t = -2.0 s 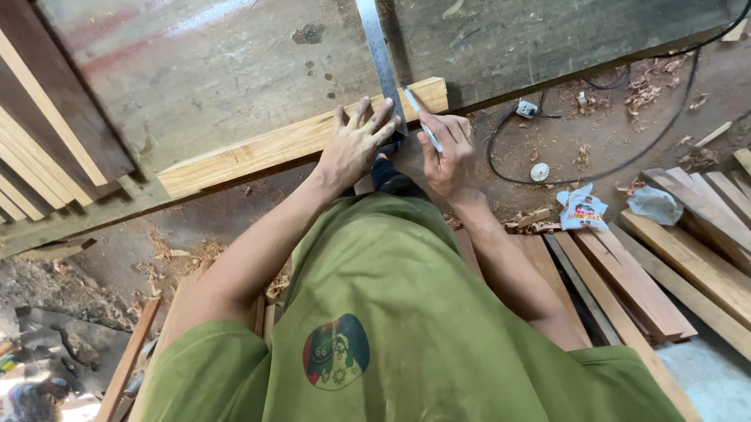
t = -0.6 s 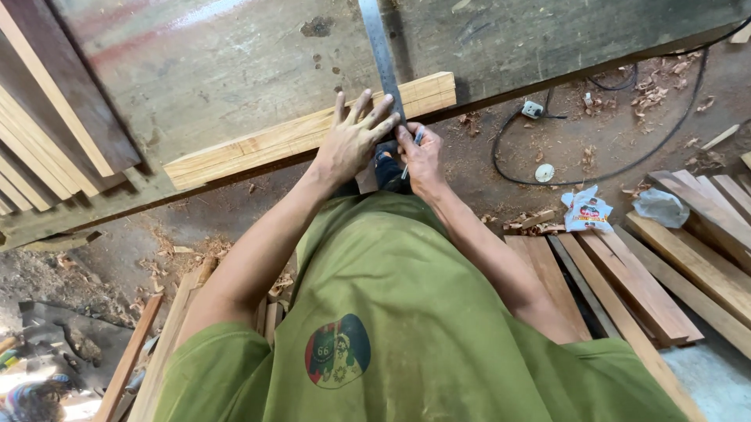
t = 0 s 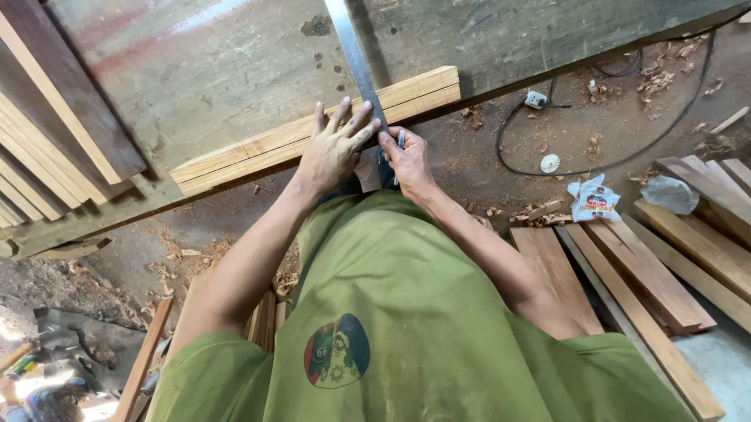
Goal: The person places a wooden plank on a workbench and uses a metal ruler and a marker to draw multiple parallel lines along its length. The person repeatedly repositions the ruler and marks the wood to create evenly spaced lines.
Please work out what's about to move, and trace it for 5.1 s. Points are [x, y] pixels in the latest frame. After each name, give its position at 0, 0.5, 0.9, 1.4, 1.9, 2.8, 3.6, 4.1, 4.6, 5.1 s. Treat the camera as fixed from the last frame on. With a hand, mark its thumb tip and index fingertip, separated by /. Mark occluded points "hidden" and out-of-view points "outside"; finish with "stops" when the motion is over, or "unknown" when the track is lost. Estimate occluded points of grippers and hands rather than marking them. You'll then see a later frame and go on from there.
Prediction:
white marker pen: [399, 152] [398, 152] [400, 151] [400, 152] [426, 144] [402, 135] [402, 152] [393, 151] stops
right hand: [380, 132]/[377, 133] [382, 130]/[378, 133] [382, 128]/[377, 131] [382, 128]/[378, 131] [416, 135]/[407, 139] [400, 153]/[397, 135] [385, 127]/[381, 130] [376, 133]/[373, 134] stops

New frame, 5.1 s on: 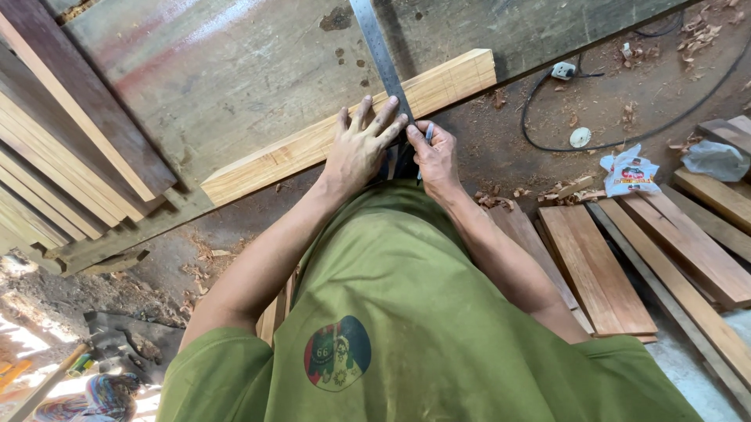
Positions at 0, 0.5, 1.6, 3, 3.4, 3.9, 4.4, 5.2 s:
metal try square ruler: [384, 62] [384, 61] [384, 65] [363, 74] stops
white marker pen: [426, 145] [458, 144] [440, 148] [405, 156] [404, 154] [404, 155] [405, 155] [445, 158]
left hand: [380, 157]/[403, 121] [381, 152]/[403, 121] [382, 153]/[402, 121] [362, 161]/[383, 129] [362, 163]/[384, 129] [362, 158]/[384, 129] stops
right hand: [409, 127]/[404, 128] [458, 132]/[447, 135] [442, 162]/[433, 147] [387, 139]/[383, 142] [388, 137]/[383, 141] [387, 136]/[381, 139] [388, 139]/[382, 141] [452, 143]/[438, 151]

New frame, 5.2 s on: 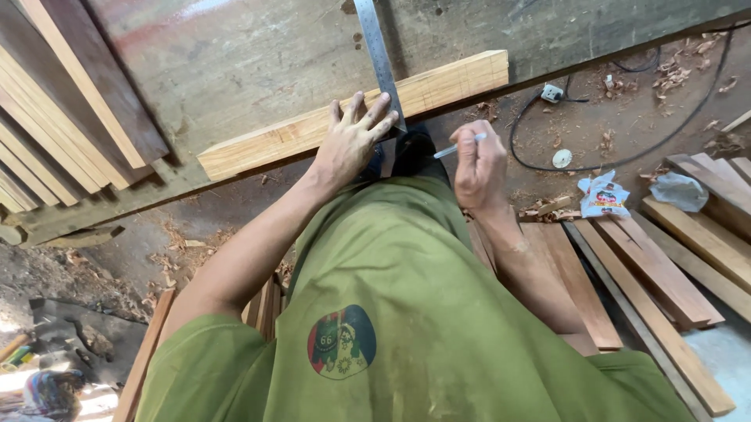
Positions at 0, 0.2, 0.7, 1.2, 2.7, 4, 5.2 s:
white marker pen: [459, 145] [446, 127] [415, 120] [423, 137] [406, 149] [407, 148] [411, 123]
right hand: [469, 130]/[452, 139] [458, 133]/[443, 123] [417, 140]/[410, 119] [426, 149]/[417, 136] [390, 128]/[385, 130] [389, 131]/[386, 132] [412, 142]/[406, 121]

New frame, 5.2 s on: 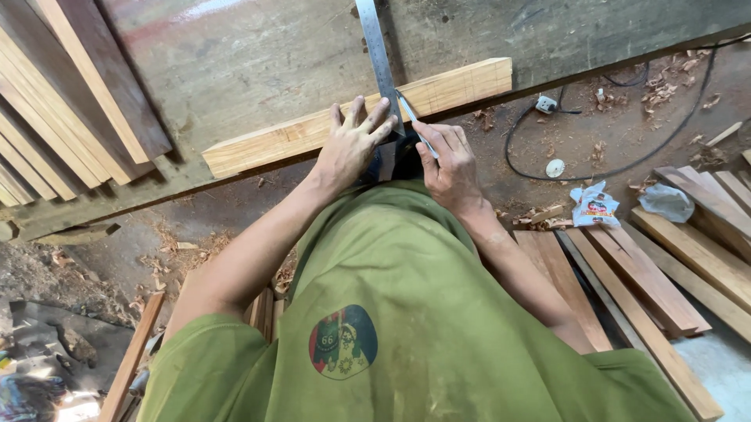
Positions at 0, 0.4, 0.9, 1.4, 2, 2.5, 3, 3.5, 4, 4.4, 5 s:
metal try square ruler: [380, 64] [382, 66] [378, 51] [367, 63] [346, 71] [353, 75] [355, 78] [355, 76] [353, 72] [351, 73] [353, 78]
white marker pen: [418, 124] [427, 148] [420, 139] [405, 147] [386, 156] [386, 155] [385, 155] [385, 155] [408, 144] [386, 125] [390, 148]
left hand: [370, 146]/[393, 122] [371, 144]/[392, 122] [373, 142]/[394, 121] [360, 151]/[382, 125] [341, 163]/[362, 132] [345, 159]/[365, 128] stops
right hand: [418, 143]/[413, 123] [428, 159]/[421, 147] [395, 137]/[398, 133] [382, 133]/[382, 135] [364, 140]/[365, 140] [368, 137]/[366, 139] [369, 136]/[366, 138] [370, 135]/[366, 138] [399, 142]/[392, 147] [390, 142]/[385, 126] [392, 158]/[386, 147]

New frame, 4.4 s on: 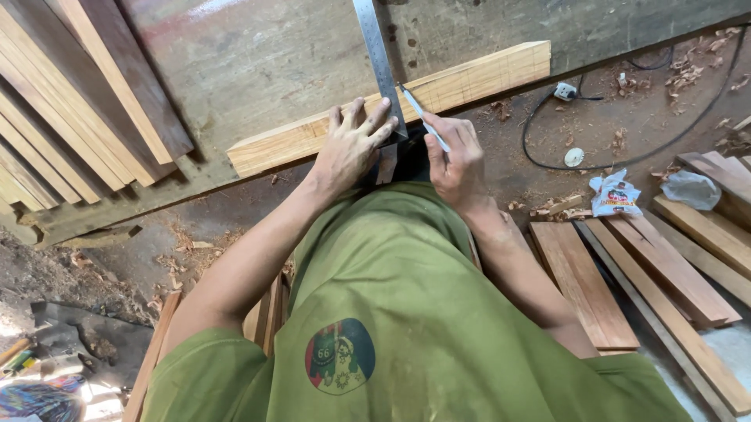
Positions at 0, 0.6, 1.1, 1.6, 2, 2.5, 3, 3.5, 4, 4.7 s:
white marker pen: [425, 118] [430, 142] [423, 145] [412, 149] [412, 149] [412, 150] [423, 141] [412, 122] [421, 157] [406, 155]
right hand: [429, 136]/[422, 119] [432, 153]/[425, 141] [403, 138]/[407, 136] [391, 133]/[390, 136] [392, 132]/[390, 136] [392, 132]/[389, 136] [411, 142]/[410, 146] [409, 139]/[405, 115] [422, 166]/[417, 155] [387, 139]/[384, 143]

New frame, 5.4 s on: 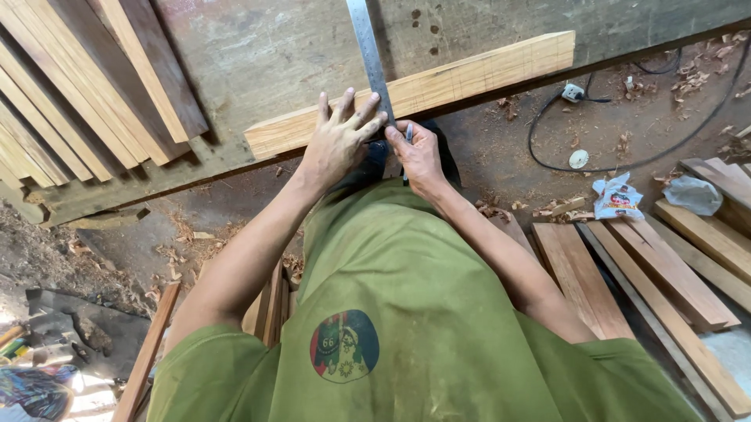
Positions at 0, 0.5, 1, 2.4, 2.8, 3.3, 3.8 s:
white marker pen: [408, 145] [407, 144] [406, 143] [429, 157] [400, 153] stops
right hand: [387, 129]/[385, 131] [386, 126]/[384, 129] [387, 127]/[384, 129] [425, 152]/[416, 157] [386, 130]/[382, 133] stops

